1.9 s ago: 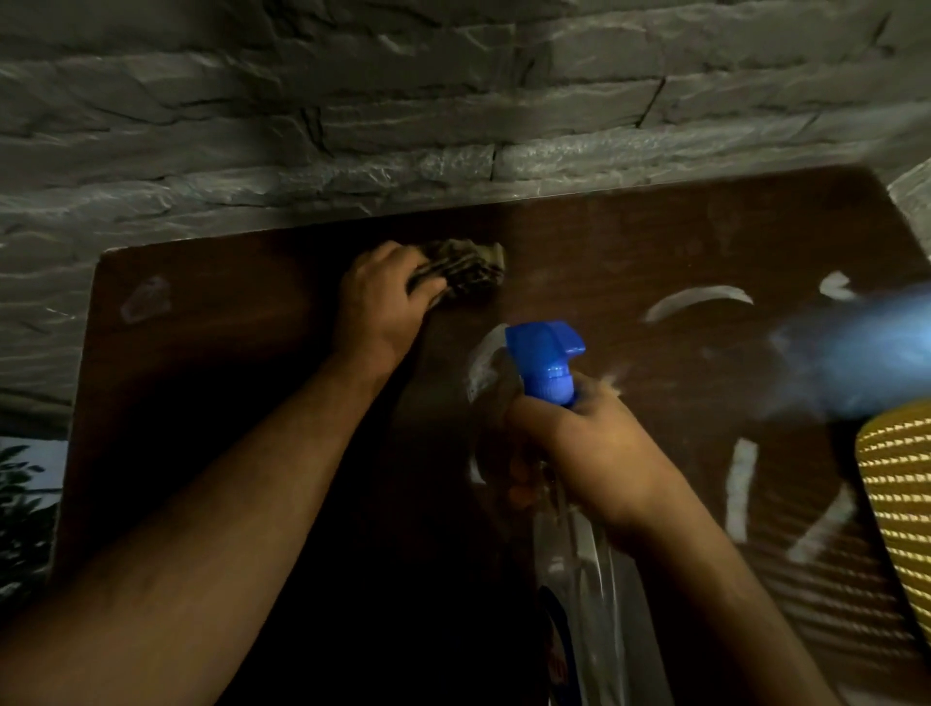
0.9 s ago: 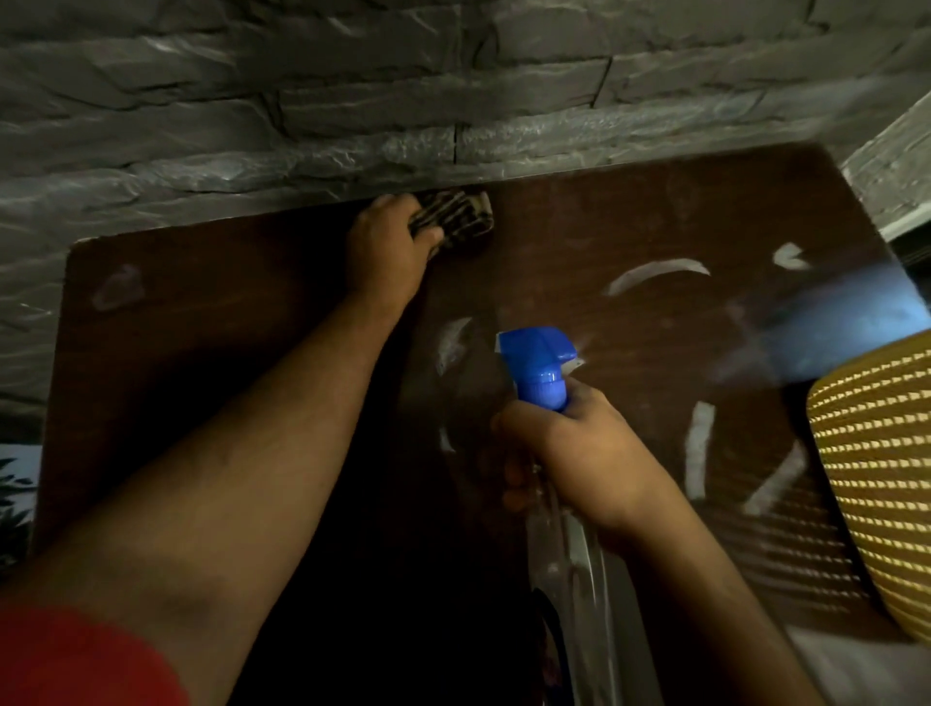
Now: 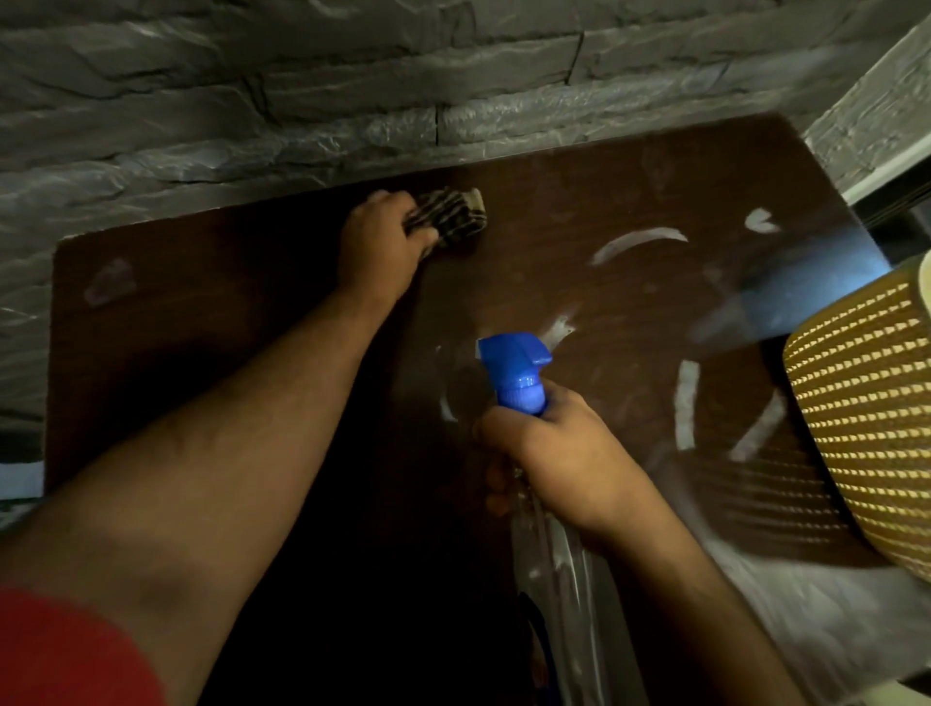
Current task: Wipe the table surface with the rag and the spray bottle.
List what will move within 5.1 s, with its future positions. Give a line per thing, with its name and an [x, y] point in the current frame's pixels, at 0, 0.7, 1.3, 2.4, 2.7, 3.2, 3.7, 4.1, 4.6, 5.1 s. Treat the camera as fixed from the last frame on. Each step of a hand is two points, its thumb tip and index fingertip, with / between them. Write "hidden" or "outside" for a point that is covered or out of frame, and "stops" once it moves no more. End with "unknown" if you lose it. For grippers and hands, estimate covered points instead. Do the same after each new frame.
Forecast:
dark checkered rag: [445, 214] [436, 225] [465, 289] [462, 383] [472, 498] [462, 548] [488, 533] [493, 411] [467, 504] [441, 502]
clear spray bottle with blue nozzle: [548, 536] [571, 574] [628, 619] outside outside outside outside outside outside outside
left hand: [433, 241]/[414, 233] [425, 243]/[404, 237] [455, 311]/[437, 305] [451, 405]/[429, 393] [449, 525]/[437, 512] [431, 563]/[418, 550] [473, 572]/[460, 555] [480, 430]/[454, 423] [466, 523]/[439, 514] [432, 527]/[403, 521]
right hand: [477, 429]/[485, 428] [489, 463]/[500, 457] [533, 496]/[534, 477] [574, 649]/[572, 614] [585, 642]/[582, 603] [543, 625]/[553, 602] outside/[566, 669] outside outside outside

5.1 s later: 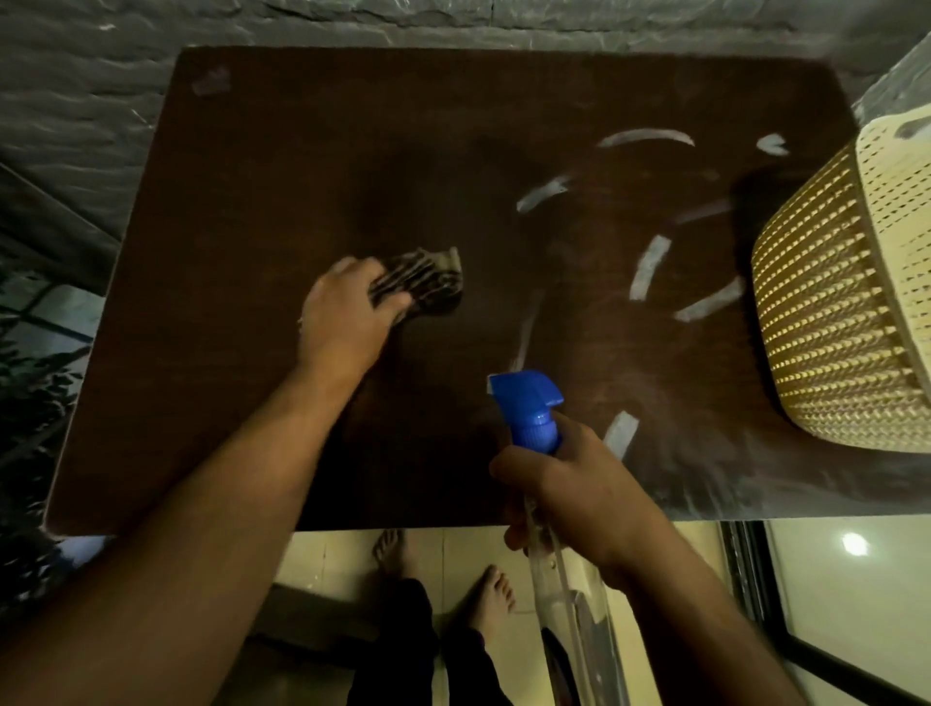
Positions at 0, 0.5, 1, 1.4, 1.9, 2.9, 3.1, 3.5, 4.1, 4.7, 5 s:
dark checkered rag: [417, 281] [429, 355] [434, 433] [490, 513] [498, 445] [463, 193] [459, 159] [468, 74] [477, 41] [477, 38] [526, 89]
clear spray bottle with blue nozzle: [557, 565] [582, 590] [584, 613] [611, 620] [604, 602] [550, 408] [549, 356] [547, 241] [569, 156] [594, 152] [611, 168]
left hand: [405, 296]/[384, 288] [417, 360]/[402, 352] [400, 454]/[392, 443] [468, 545]/[471, 521] [478, 468]/[480, 449] [446, 190]/[431, 180] [444, 155]/[430, 143] [454, 75]/[439, 68] [462, 42]/[447, 40] [473, 45]/[461, 42] [507, 83]/[496, 76]
right hand: [491, 461]/[499, 442] [519, 482]/[526, 464] [514, 504]/[514, 470] [537, 501]/[540, 478] [532, 489]/[535, 465] [484, 295]/[496, 288] [486, 254]/[498, 246] [491, 152]/[499, 152] [529, 66]/[532, 75] [559, 46]/[560, 53] [565, 79]/[566, 82]

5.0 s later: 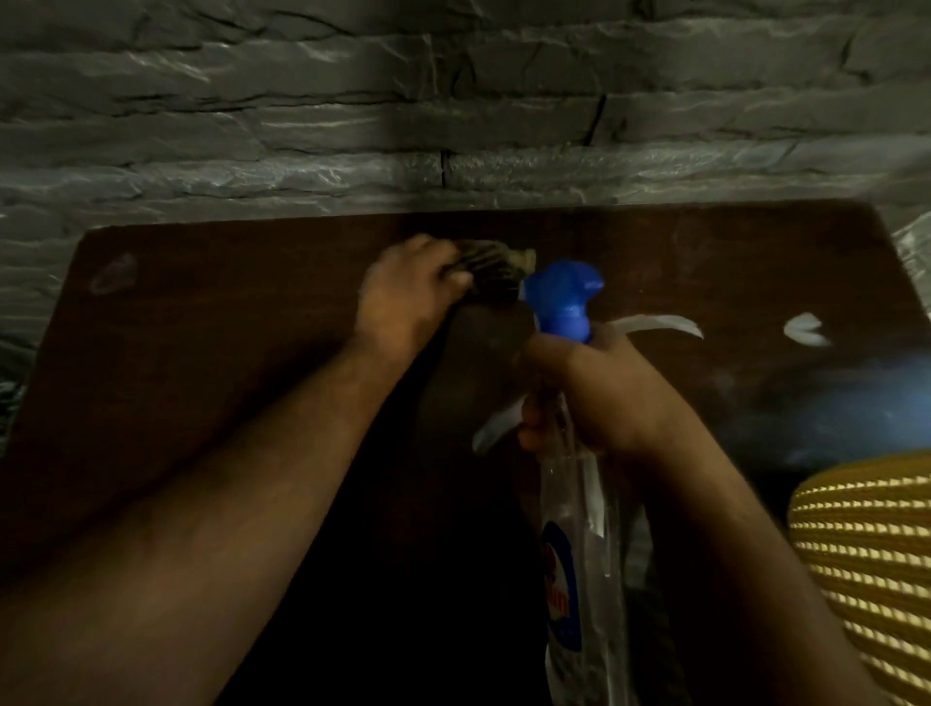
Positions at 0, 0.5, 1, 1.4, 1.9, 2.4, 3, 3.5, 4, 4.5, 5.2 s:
dark checkered rag: [486, 268] [470, 257] [460, 218] [440, 222] [454, 236] [496, 267] [472, 377] [472, 428] [472, 478] [495, 513] [421, 491]
clear spray bottle with blue nozzle: [579, 488] [596, 530] [587, 557] [595, 559] [596, 571] [574, 586] [564, 624] [595, 688] outside outside outside
left hand: [461, 266]/[449, 252] [448, 249]/[430, 243] [443, 228]/[421, 226] [421, 230]/[401, 227] [443, 250]/[423, 246] [480, 278]/[461, 272] [449, 387]/[444, 368] [441, 452]/[439, 434] [444, 499]/[440, 484] [478, 536]/[472, 516] [404, 506]/[384, 502]
right hand: [512, 351]/[516, 342] [527, 393]/[536, 381] [518, 417]/[527, 402] [521, 415]/[532, 402] [522, 430]/[531, 415] [503, 447]/[509, 435] [487, 483]/[493, 461] [507, 543]/[511, 512] [518, 589]/[522, 560] [529, 653]/[528, 613] outside

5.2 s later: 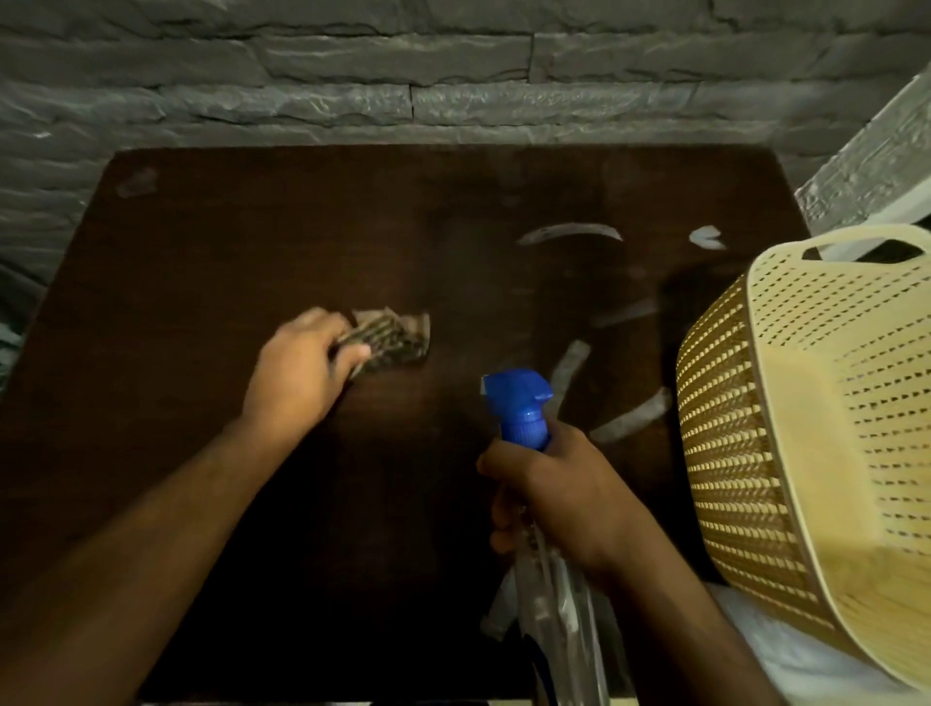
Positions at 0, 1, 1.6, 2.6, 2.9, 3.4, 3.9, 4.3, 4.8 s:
dark checkered rag: [383, 339] [417, 476] [399, 490] [465, 596] [474, 629] [488, 678] outside [473, 614] [476, 646]
clear spray bottle with blue nozzle: [551, 565] [538, 675] outside outside outside outside outside outside outside
left hand: [367, 347]/[352, 347] [394, 499]/[387, 484] [380, 507]/[366, 492] [455, 617]/[445, 589] [458, 664]/[456, 637] [474, 695]/[469, 665] outside [450, 643]/[439, 593] [490, 619]/[463, 598]
right hand: [473, 459]/[482, 436] [469, 553]/[476, 532] [491, 647]/[496, 610] outside outside outside outside outside outside/[786, 681]

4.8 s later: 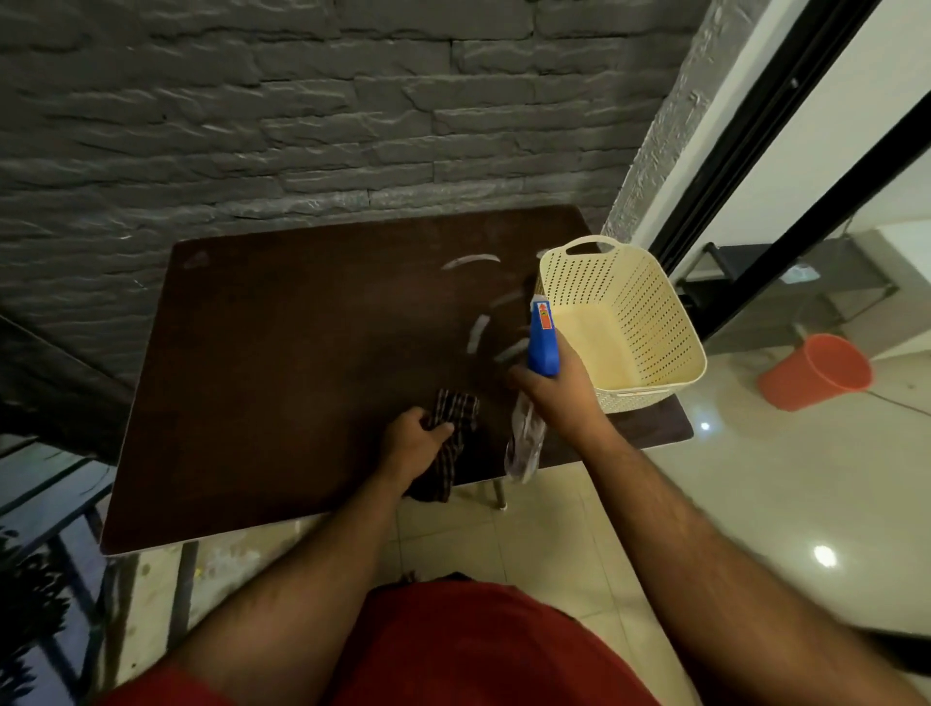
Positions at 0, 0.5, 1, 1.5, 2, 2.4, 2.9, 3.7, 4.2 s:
dark checkered rag: [447, 440] [477, 434] [488, 415] stops
clear spray bottle with blue nozzle: [529, 408] [554, 393] [545, 385] [543, 383] [541, 392] stops
cream perforated plastic basket: [617, 328] [617, 328] [617, 328] [617, 328] [617, 328] [607, 332] [601, 308] [427, 210] [312, 236]
left hand: [451, 423]/[438, 425] [480, 408]/[465, 413] [492, 404]/[478, 409] [488, 395]/[476, 402] [544, 294]/[524, 293] [569, 316]/[523, 306] [544, 295]/[538, 277] [332, 200]/[334, 176] [220, 227]/[225, 201]
right hand: [510, 374]/[518, 345] [543, 361]/[547, 328] [545, 356]/[543, 327] [551, 374]/[543, 310] [633, 298]/[637, 251] [663, 322]/[674, 284] [669, 291]/[658, 276] [489, 191]/[492, 173] [393, 223]/[391, 197]

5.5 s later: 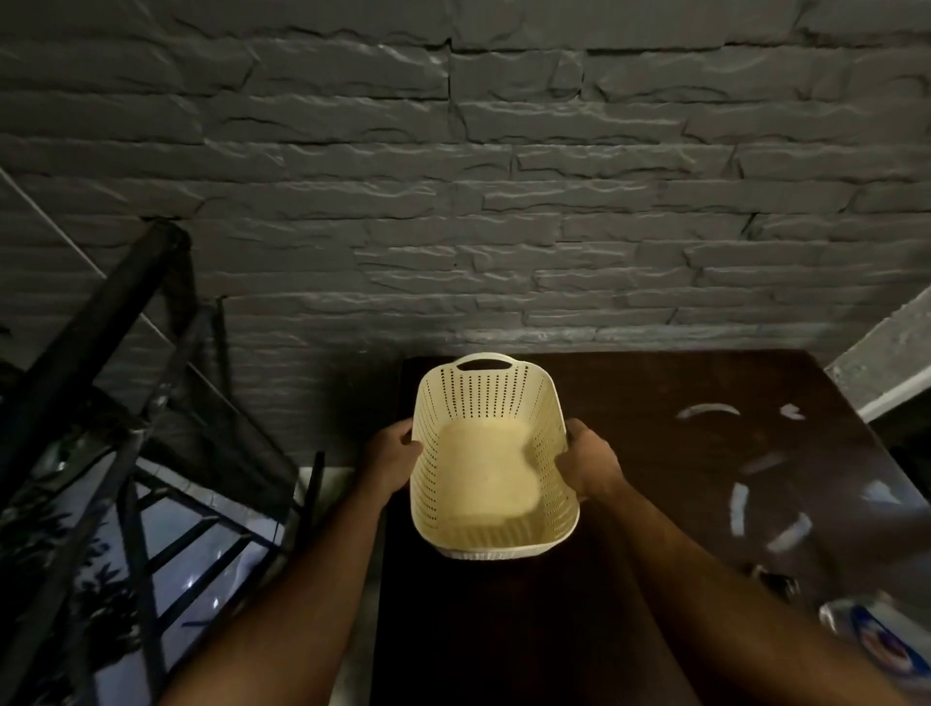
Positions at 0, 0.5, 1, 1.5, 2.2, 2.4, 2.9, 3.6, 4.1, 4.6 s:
dark checkered rag: [775, 584] [775, 584] [775, 584] [775, 584] [775, 584] [775, 584] [775, 584] [775, 584] [775, 584] [783, 637]
cream perforated plastic basket: [490, 460] [462, 406] [462, 391] stops
left hand: [419, 443]/[423, 420] [399, 393]/[398, 379] [404, 373]/[400, 361] [411, 368]/[395, 360] [459, 411]/[446, 384] [479, 436]/[466, 406] [562, 527]/[550, 494] [784, 636]/[762, 593] [804, 628]/[757, 581] [841, 641]/[758, 592]
right hand: [557, 453]/[554, 433] [520, 407]/[519, 390] [518, 389]/[516, 374] [510, 386]/[525, 362] [537, 425]/[567, 386] [545, 454]/[576, 410] [615, 563]/[626, 501] [812, 658]/[797, 612] outside outside

